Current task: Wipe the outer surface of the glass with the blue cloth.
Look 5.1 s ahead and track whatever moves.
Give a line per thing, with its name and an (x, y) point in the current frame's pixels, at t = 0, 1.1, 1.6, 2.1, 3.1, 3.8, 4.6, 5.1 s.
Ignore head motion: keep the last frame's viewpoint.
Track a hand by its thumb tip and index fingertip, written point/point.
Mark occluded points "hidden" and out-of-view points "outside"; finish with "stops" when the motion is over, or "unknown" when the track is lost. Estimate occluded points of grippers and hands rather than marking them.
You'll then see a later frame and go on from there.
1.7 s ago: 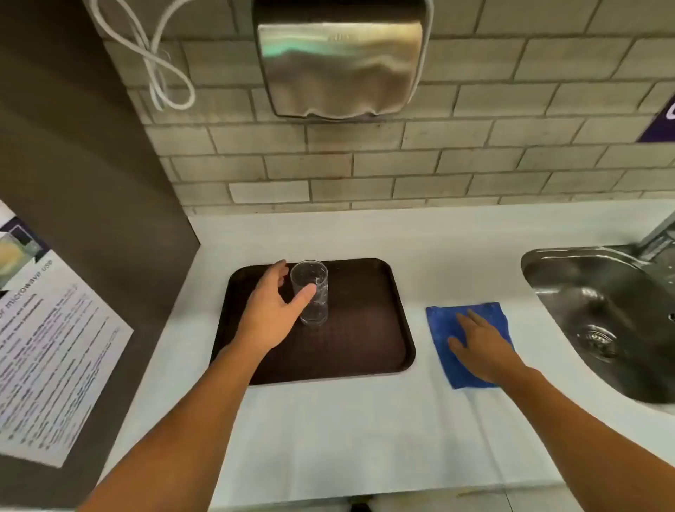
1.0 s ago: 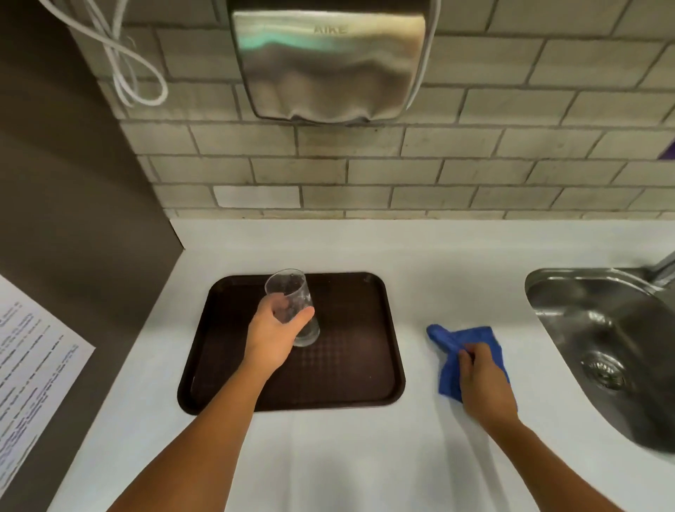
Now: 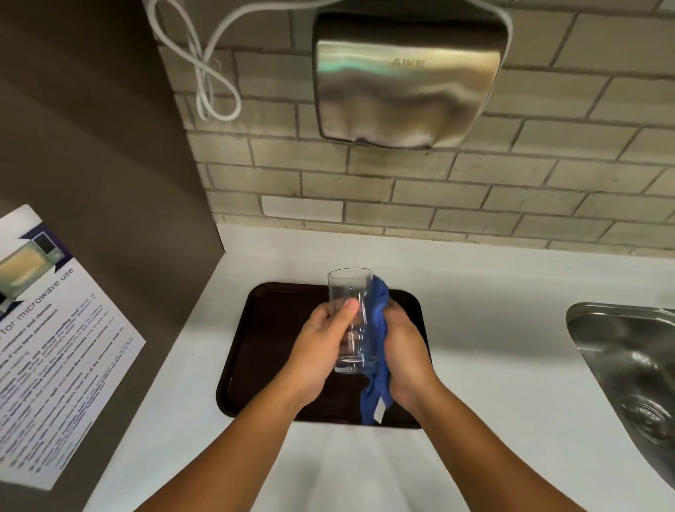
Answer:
clear drinking glass: (351, 320) (348, 315) (357, 313) (354, 299) stops
blue cloth: (377, 346) (357, 289) (369, 295) (382, 310) (362, 285) (378, 318) (371, 319) (364, 290)
left hand: (352, 301)/(354, 304) (338, 280)/(360, 282) (338, 284)/(370, 293) (335, 271)/(366, 284) (348, 274)/(370, 278) (343, 277)/(370, 291) (365, 288)/(348, 293) (356, 281)/(353, 289)
right hand: (378, 302)/(357, 296) (353, 307)/(344, 275) (379, 297)/(368, 273) (391, 297)/(372, 280) (364, 309)/(359, 269) (386, 294)/(365, 277) (378, 292)/(359, 285) (375, 297)/(371, 270)

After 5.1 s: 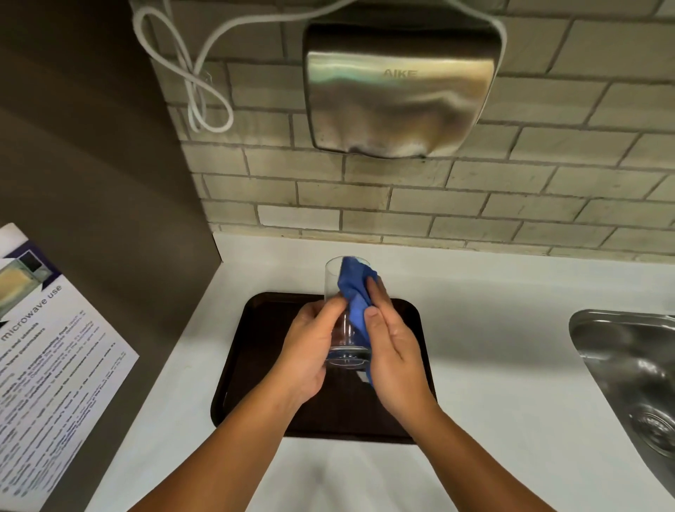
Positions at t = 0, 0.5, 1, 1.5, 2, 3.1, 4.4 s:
clear drinking glass: (347, 314) (346, 305) (336, 309) (342, 307) (353, 297) (352, 305) (351, 296)
blue cloth: (359, 304) (373, 315) (353, 315) (354, 295) (374, 305) (372, 291) (361, 374)
left hand: (351, 294)/(348, 301) (349, 285)/(345, 292) (341, 288)/(335, 297) (343, 287)/(340, 293) (354, 281)/(338, 267) (361, 296)/(344, 293) (373, 313)/(344, 275)
right hand: (370, 311)/(366, 283) (379, 304)/(361, 285) (361, 304)/(349, 274) (364, 305)/(357, 275) (377, 296)/(371, 272) (380, 289)/(373, 258) (373, 318)/(338, 319)

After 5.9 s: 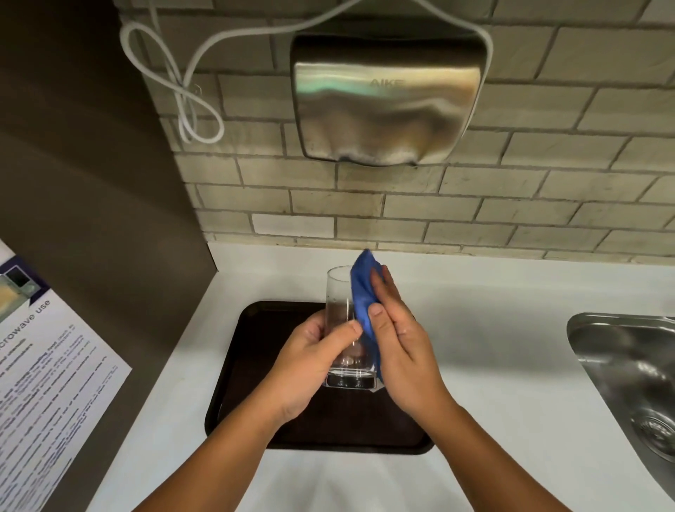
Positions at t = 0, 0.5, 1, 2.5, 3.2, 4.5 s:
clear drinking glass: (349, 327) (337, 340) (324, 330) (351, 315) (359, 314) (351, 318)
blue cloth: (366, 304) (373, 349) (341, 341) (374, 335) (385, 327) (376, 325)
left hand: (360, 322)/(365, 313) (328, 310)/(353, 329) (316, 299)/(352, 311) (356, 303)/(347, 300) (351, 295)/(363, 305) (371, 327)/(348, 303)
right hand: (372, 306)/(371, 270) (388, 314)/(366, 303) (359, 360)/(340, 326) (379, 307)/(365, 291) (388, 301)/(376, 282) (375, 297)/(368, 282)

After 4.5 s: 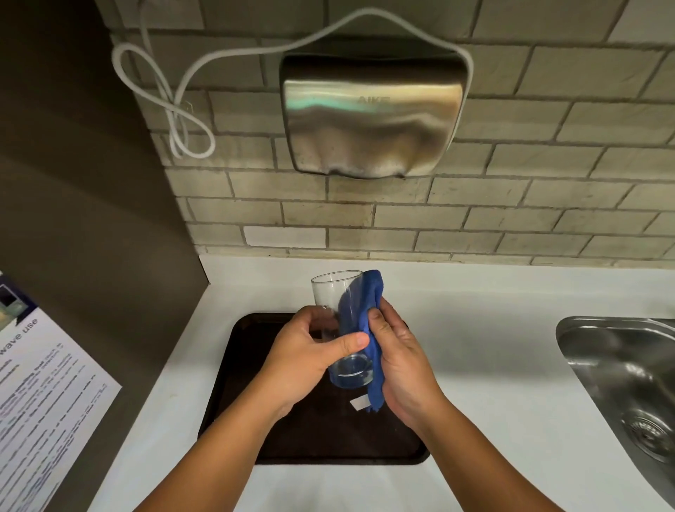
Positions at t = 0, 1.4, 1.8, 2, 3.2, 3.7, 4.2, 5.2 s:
clear drinking glass: (344, 328) (333, 312) (339, 332) (339, 335) (321, 331) (334, 340) (342, 340) (347, 336)
blue cloth: (369, 335) (361, 349) (360, 355) (362, 354) (340, 335) (356, 362) (360, 375) (349, 404)
left hand: (364, 338)/(341, 313) (360, 319)/(326, 293) (362, 333)/(341, 308) (357, 337)/(345, 310) (312, 312)/(345, 320) (335, 315)/(344, 328) (353, 326)/(328, 327) (361, 357)/(342, 315)
right hand: (368, 307)/(360, 292) (362, 308)/(351, 299) (369, 310)/(344, 307) (372, 306)/(341, 306) (344, 337)/(329, 304) (361, 321)/(345, 309) (355, 323)/(338, 316) (351, 341)/(326, 345)

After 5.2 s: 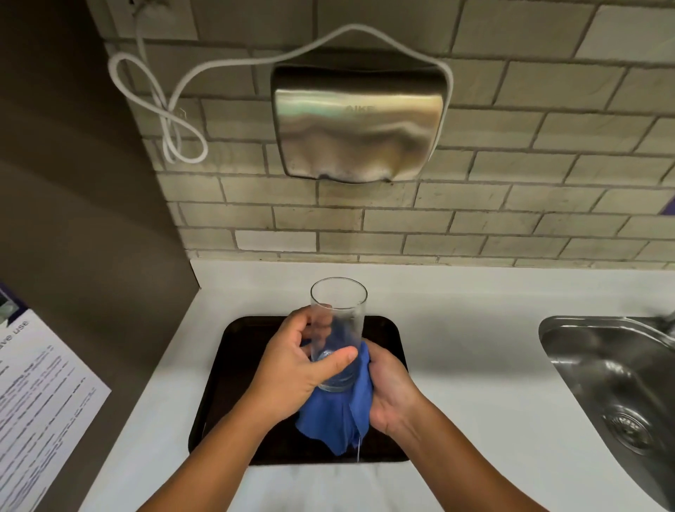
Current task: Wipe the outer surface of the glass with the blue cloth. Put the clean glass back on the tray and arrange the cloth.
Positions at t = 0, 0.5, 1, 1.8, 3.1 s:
clear drinking glass: (337, 334) (307, 328) (302, 351) (302, 358) (302, 358)
blue cloth: (340, 401) (355, 396) (380, 411) (394, 392) (474, 409)
left hand: (351, 353)/(332, 314) (328, 340)/(303, 318) (320, 367)/(297, 343) (334, 386)/(351, 383) (459, 407)/(442, 366)
right hand: (341, 340)/(317, 344) (370, 336)/(340, 356) (383, 401)/(368, 376) (407, 354)/(376, 361) (498, 403)/(503, 381)

